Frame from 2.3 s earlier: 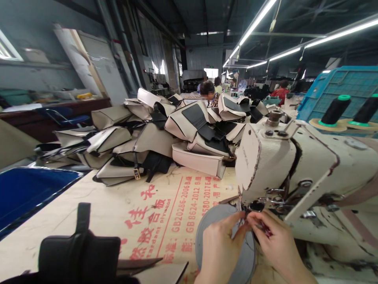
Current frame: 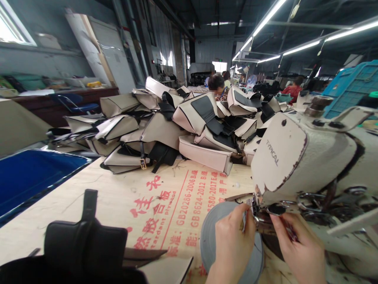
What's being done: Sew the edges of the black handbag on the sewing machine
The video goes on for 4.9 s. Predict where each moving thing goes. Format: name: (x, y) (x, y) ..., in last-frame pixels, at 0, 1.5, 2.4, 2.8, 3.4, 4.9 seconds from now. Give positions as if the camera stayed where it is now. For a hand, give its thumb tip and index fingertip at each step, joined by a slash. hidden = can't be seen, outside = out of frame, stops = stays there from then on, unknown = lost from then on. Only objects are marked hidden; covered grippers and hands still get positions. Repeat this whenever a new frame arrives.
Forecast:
pink thread snips: (291, 232) (279, 232) (288, 232) (287, 232) (287, 233) (274, 224)
left hand: (248, 215)/(250, 211) (255, 225)/(259, 218) (250, 216)/(253, 212) stops
right hand: (275, 224)/(276, 220) (265, 225)/(263, 220) (274, 224)/(276, 222) (273, 223)/(275, 222) (272, 223)/(274, 224) (263, 216)/(270, 213)

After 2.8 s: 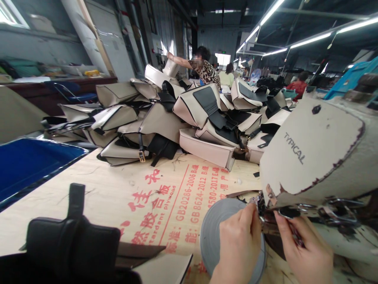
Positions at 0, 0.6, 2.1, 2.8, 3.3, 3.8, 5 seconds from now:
pink thread snips: (296, 234) (296, 235) (281, 225) (287, 227) outside outside (291, 235)
right hand: (280, 224)/(281, 223) (280, 224)/(281, 224) (269, 216)/(276, 213) (277, 219)/(277, 216) outside (312, 273)/(299, 271) (279, 219)/(280, 215)

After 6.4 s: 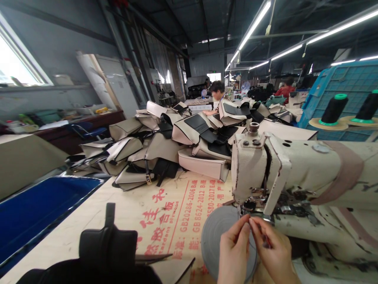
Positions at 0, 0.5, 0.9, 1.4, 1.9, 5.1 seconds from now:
black and beige handbag: (110, 263) (110, 263) (110, 263) (110, 263) (110, 263) outside
pink thread snips: (265, 239) (263, 236) (255, 224) (266, 229) (249, 236) (322, 224)
left hand: (250, 223)/(252, 219) (247, 222)/(249, 218) (236, 221)/(235, 216) (241, 229)/(239, 224) (238, 245)/(237, 241) outside
right hand: (255, 227)/(255, 221) (252, 224)/(253, 219) (249, 219)/(250, 215) (252, 228)/(261, 213) (244, 235)/(246, 228) unknown

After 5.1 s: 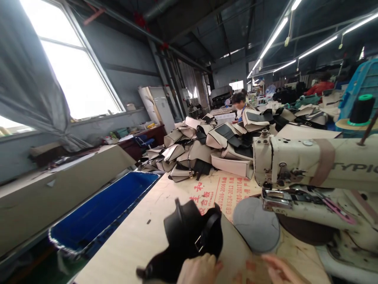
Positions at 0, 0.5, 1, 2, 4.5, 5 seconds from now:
black and beige handbag: (198, 245) (212, 256) (251, 228) (256, 229) (231, 193) (224, 193)
left hand: (215, 264)/(214, 272) (213, 251)/(220, 232) (235, 216)/(237, 223) (253, 211)/(262, 214) unknown

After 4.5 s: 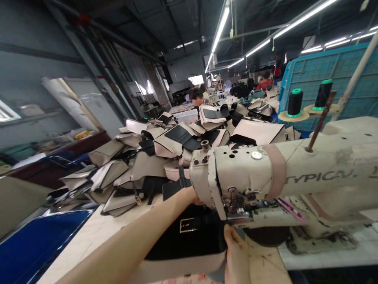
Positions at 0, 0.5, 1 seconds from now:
black and beige handbag: (186, 235) (176, 239) (177, 235)

